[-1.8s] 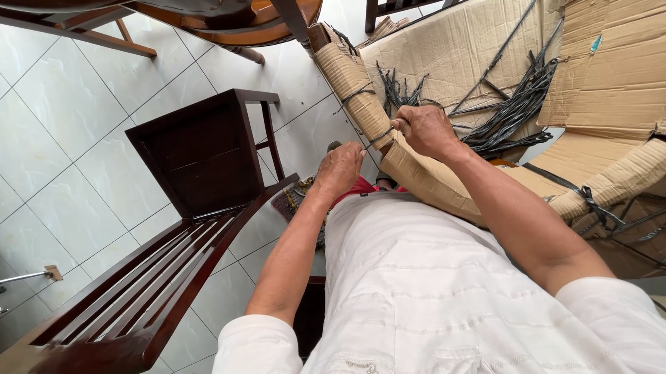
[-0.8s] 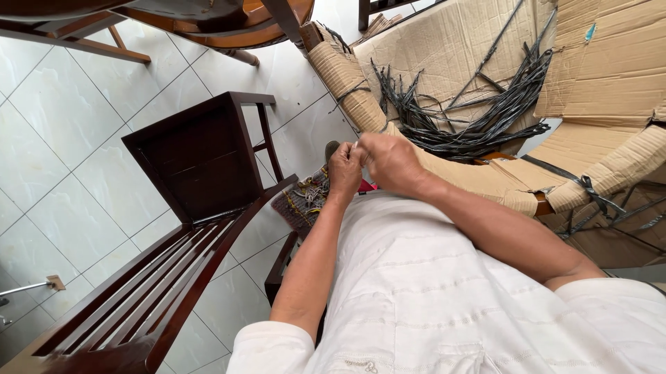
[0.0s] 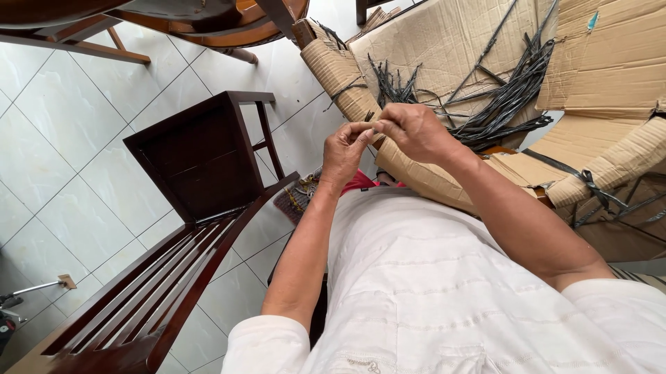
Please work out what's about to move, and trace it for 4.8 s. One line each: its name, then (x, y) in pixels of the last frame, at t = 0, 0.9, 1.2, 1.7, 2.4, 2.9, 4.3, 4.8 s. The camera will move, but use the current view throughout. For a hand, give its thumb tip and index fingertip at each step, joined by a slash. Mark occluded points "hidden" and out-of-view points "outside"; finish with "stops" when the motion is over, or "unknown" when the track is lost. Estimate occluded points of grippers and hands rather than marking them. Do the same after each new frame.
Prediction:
black plastic tie string: (370, 121) (363, 125) (358, 122) (359, 120) (361, 130) (363, 134) (377, 125) (377, 125)
left hand: (374, 129)/(375, 124) (366, 130)/(369, 130) (363, 122)/(361, 123) (362, 138)/(350, 116) (356, 136)/(350, 119) (364, 139)/(362, 134) (360, 94)/(342, 106) (351, 89)/(340, 105)
right hand: (377, 126)/(381, 128) (368, 121)/(361, 120) (369, 124)/(369, 128) (367, 124)/(367, 123) (367, 132)/(371, 131) (364, 127)/(366, 128) (439, 127)/(436, 131) (447, 116)/(443, 107)

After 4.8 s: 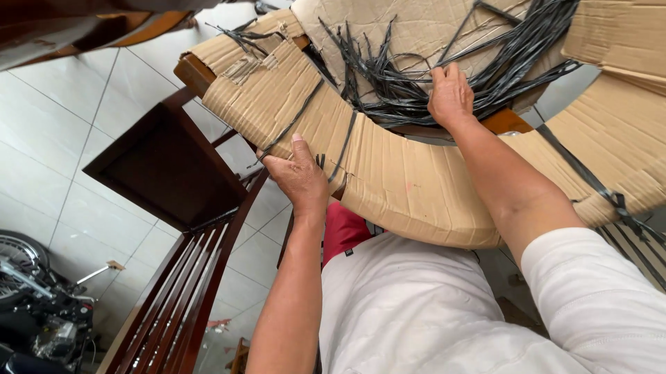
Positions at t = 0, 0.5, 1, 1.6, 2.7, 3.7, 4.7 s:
black plastic tie string: hidden (405, 83) (398, 127) (406, 124) (409, 247) (377, 231) (381, 227)
left hand: (294, 137)/(289, 150) (300, 139)/(263, 138) (333, 174)/(331, 164) (346, 188)/(353, 193) (369, 256)/(378, 256) (372, 236)/(376, 230) (387, 233)/(384, 226)
right hand: (441, 91)/(434, 77) (416, 92)/(416, 89) (397, 130)/(391, 132) (405, 118)/(423, 127) (446, 237)/(448, 230) (388, 218)/(391, 219) (391, 227)/(393, 226)

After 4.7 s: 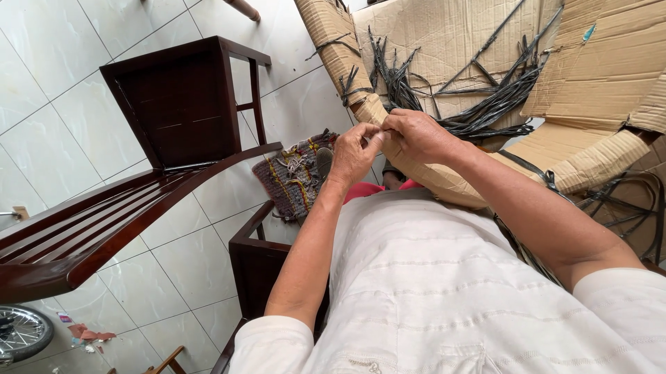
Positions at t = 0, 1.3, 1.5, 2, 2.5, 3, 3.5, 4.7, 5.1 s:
black plastic tie string: (379, 131) (375, 130) (357, 133) (379, 123) (385, 120) (392, 118) (378, 114) (372, 107) (371, 114)
left hand: (383, 132)/(381, 131) (368, 143)/(369, 140) (367, 138)/(367, 142) (359, 142)/(361, 144) (361, 144)/(361, 147) (373, 113)/(376, 116) (384, 119)/(383, 122) (374, 128)/(365, 104) (372, 128)/(362, 105)
right hand: (386, 136)/(388, 135) (377, 118)/(391, 119) (351, 139)/(360, 139) (401, 87)/(406, 99) (408, 89)/(412, 104) (416, 93)/(417, 107) (382, 102)/(381, 111) (381, 115)/(378, 110) (381, 121)/(378, 119)

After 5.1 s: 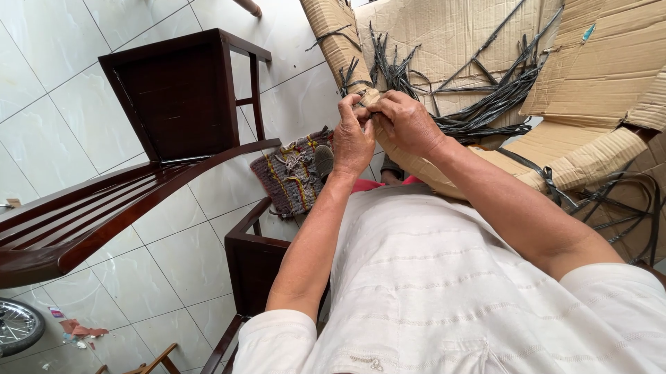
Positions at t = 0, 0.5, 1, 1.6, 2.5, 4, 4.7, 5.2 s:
black plastic tie string: (368, 110) (369, 114) (370, 116) (382, 116) stops
cardboard-wrapped armchair with many black ties: (626, 218) (626, 218) (626, 218) (626, 218) (626, 218) (608, 280) (650, 298) (649, 283)
left hand: (368, 123)/(358, 99) (363, 121)/(364, 114) (368, 122)/(366, 118) (374, 132)/(364, 124) (439, 131)/(430, 136) (430, 137)/(425, 140) (439, 147)/(428, 126) (419, 139)/(411, 123)
right hand: (378, 116)/(374, 113) (371, 118)/(374, 119) (373, 115)/(376, 119) (451, 73)/(444, 69) (617, 138)/outside (568, 310)/(559, 320) (633, 349)/(632, 352) outside/(664, 372)

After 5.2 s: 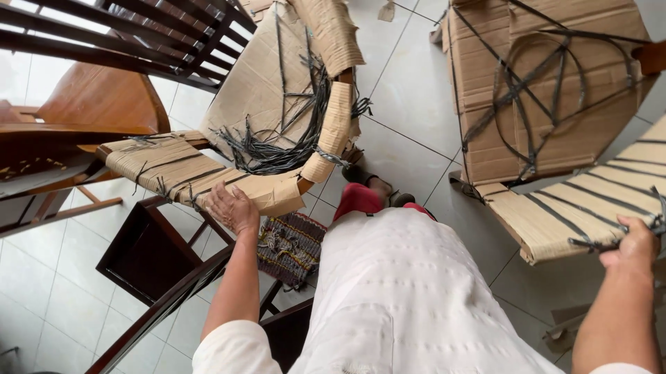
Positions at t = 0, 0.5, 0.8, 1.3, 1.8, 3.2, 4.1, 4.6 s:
black plastic tie string: hidden hidden hidden hidden hidden (309, 67) (260, 19) (278, 18)
cardboard-wrapped armchair with many black ties: (583, 130) (593, 67) outside stops
creased cardboard sheet with teal sticker: (328, 31) (328, 31) (328, 31) (333, 0) outside outside outside outside
left hand: (233, 188)/(221, 182) (237, 191)/(236, 184) (238, 187)/(238, 181) (326, 67)/(297, 70) outside/(312, 1) (311, 65)/(310, 67) (253, 18)/(259, 24) (271, 22)/(274, 22)
right hand: (619, 216)/(628, 211) (641, 127)/(663, 105) outside outside outside outside outside outside/(295, 8)

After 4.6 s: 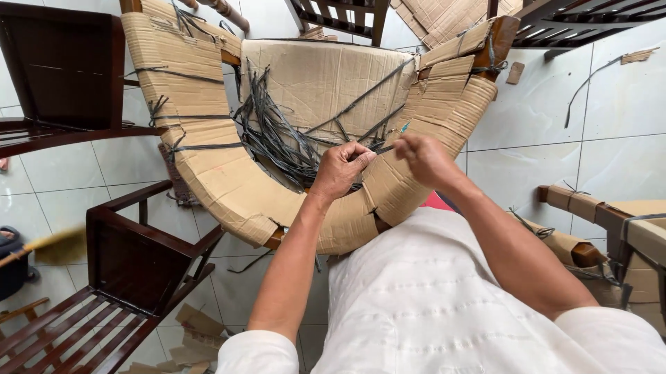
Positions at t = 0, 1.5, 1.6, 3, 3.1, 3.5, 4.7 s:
black plastic tie string: (381, 151) (349, 151) (348, 147) (389, 135) (387, 130) (407, 122) (412, 116)
creased cardboard sheet with teal sticker: (432, 140) (427, 135) (427, 128) (442, 139) (443, 135) (453, 132) (470, 124)
left hand: (372, 153)/(374, 153) (356, 154)/(359, 166) (354, 154)/(361, 165) (393, 145)/(390, 152) (394, 139)/(386, 142) (412, 123)/(412, 129) (407, 128)/(396, 131)
right hand: (399, 143)/(398, 155) (479, 86)/(504, 99) (481, 85)/(491, 96) (495, 102)/(515, 88) (495, 103)/(515, 90) (493, 105)/(515, 89) (457, 140)/(456, 152)

